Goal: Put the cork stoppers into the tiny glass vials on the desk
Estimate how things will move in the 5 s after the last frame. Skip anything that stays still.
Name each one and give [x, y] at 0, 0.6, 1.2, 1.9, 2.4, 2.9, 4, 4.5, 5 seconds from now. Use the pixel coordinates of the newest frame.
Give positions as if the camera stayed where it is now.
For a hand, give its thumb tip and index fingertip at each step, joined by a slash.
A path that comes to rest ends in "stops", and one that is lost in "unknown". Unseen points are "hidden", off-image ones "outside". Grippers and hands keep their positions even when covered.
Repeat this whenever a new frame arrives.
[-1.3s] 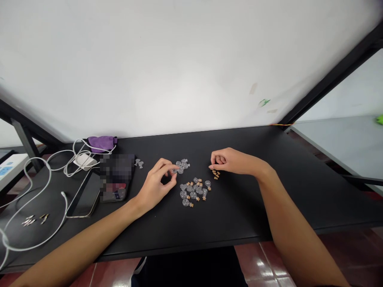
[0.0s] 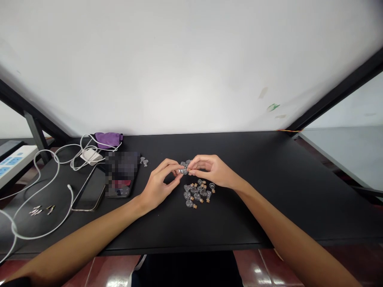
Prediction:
tiny clear glass vial: [182, 171] [183, 172] [182, 172] [183, 173] [183, 173] [184, 174] [207, 178] [201, 177] [212, 172]
small cork stopper: [188, 171] [188, 171] [188, 171] [187, 172] [187, 173] [187, 175] hidden [205, 180] [212, 176]
left hand: [181, 174]/[186, 170] [183, 175]/[186, 171] [183, 176]/[185, 172] [183, 177]/[184, 173] [183, 177]/[184, 175] [185, 179]/[186, 175] [184, 181]/[188, 177] stops
right hand: [191, 175]/[189, 170] [190, 173]/[188, 171] [189, 173]/[188, 170] [188, 171]/[188, 171] [187, 171]/[187, 173] [188, 177]/[186, 173] [207, 181]/[208, 183] [202, 160]/[205, 166] [204, 165]/[210, 171]

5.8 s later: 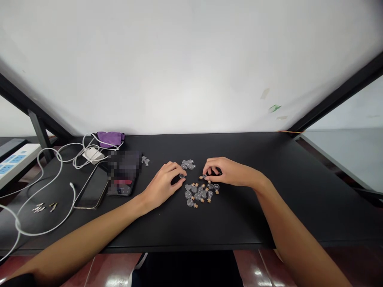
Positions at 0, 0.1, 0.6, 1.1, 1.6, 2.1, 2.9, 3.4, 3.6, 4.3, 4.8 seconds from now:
small cork stopper: hidden hidden hidden [217, 172] [212, 170] [196, 171] [190, 172] stops
left hand: [184, 178]/[187, 177] [184, 178]/[187, 177] [184, 178]/[187, 177] [182, 177]/[187, 175] [181, 175]/[187, 171] [182, 175]/[186, 170] [184, 178]/[189, 172] [185, 177]/[187, 171] [186, 177]/[184, 169] stops
right hand: [205, 179]/[205, 178] [204, 179]/[204, 179] [204, 170]/[206, 175] [216, 173]/[223, 172] [212, 171]/[217, 172] [198, 171]/[198, 171] [192, 174]/[190, 171] [191, 174]/[191, 171] [191, 174]/[191, 170] [189, 174]/[191, 167] [188, 173]/[188, 164]

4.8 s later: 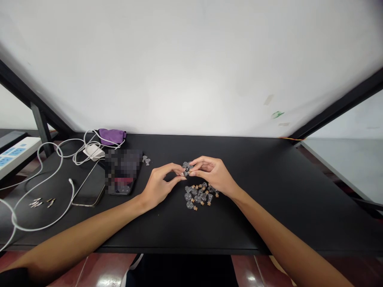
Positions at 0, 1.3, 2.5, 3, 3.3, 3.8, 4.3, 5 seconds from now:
tiny clear glass vial: [186, 173] [196, 184] [196, 184] [196, 184] [196, 184] [196, 184] hidden hidden
small cork stopper: [190, 173] [201, 182] [201, 182] [201, 182] [201, 182] [201, 182] hidden hidden
tiny round glass vial: hidden [185, 168] [188, 177] [186, 172] [185, 172] [187, 172] [187, 172] [189, 175]
small cork stopper: hidden hidden hidden [220, 177] [215, 175] [194, 173] stops
left hand: [187, 178]/[185, 172] [181, 173]/[189, 167] [186, 179]/[189, 175] [183, 175]/[184, 174] [182, 175]/[183, 174] [183, 176]/[185, 174] stops
right hand: [190, 174]/[190, 166] [202, 174]/[200, 177] [200, 171]/[201, 175] [219, 180]/[224, 180] [215, 176]/[218, 177] [195, 176]/[195, 172] stops

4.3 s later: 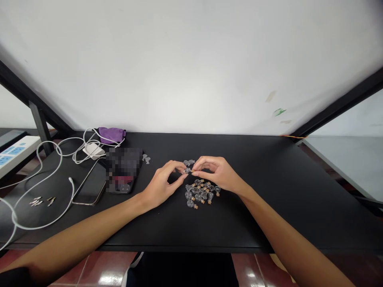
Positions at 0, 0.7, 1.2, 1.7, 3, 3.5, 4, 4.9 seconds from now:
tiny round glass vial: [187, 171] [189, 173] [189, 174] [188, 174] [189, 176] [195, 169] [206, 177] [207, 178]
small cork stopper: [192, 171] [192, 173] [193, 173] [192, 173] [193, 175] [200, 169] [210, 174] [213, 180]
left hand: [185, 175]/[186, 171] [186, 176]/[188, 171] [187, 176]/[187, 174] [187, 177]/[187, 175] [187, 179]/[187, 179] [186, 176]/[188, 168] [179, 172]/[188, 170] [181, 173]/[185, 174]
right hand: [193, 176]/[193, 171] [194, 176]/[193, 172] [193, 176]/[193, 172] [193, 176]/[193, 173] [193, 177]/[194, 176] [201, 169]/[201, 168] [209, 173]/[211, 174] [215, 169]/[222, 174]

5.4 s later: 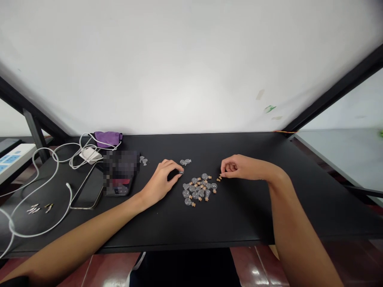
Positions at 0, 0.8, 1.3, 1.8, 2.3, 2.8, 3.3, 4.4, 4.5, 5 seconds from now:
tiny clear glass vial: [181, 171] [179, 172] [184, 171] [184, 170] [184, 172] [185, 173] [185, 173] [184, 174] [184, 175] [184, 179]
small cork stopper: [221, 175] [200, 165] [188, 170] [188, 170] [187, 171] [187, 172] [188, 172] [187, 174] [188, 175] [188, 178]
left hand: [180, 174]/[183, 173] [178, 175]/[182, 173] [182, 175]/[185, 171] [182, 175]/[184, 169] [182, 176]/[184, 171] [183, 177]/[184, 173] [185, 179]/[184, 176] stops
right hand: [220, 177]/[226, 178] [202, 167]/[205, 168] [190, 173]/[190, 172] [189, 172]/[189, 170] [189, 173]/[189, 171] [189, 173]/[190, 172] [189, 173]/[189, 174] [189, 173]/[189, 175] [189, 175]/[190, 175] [193, 166]/[194, 172]

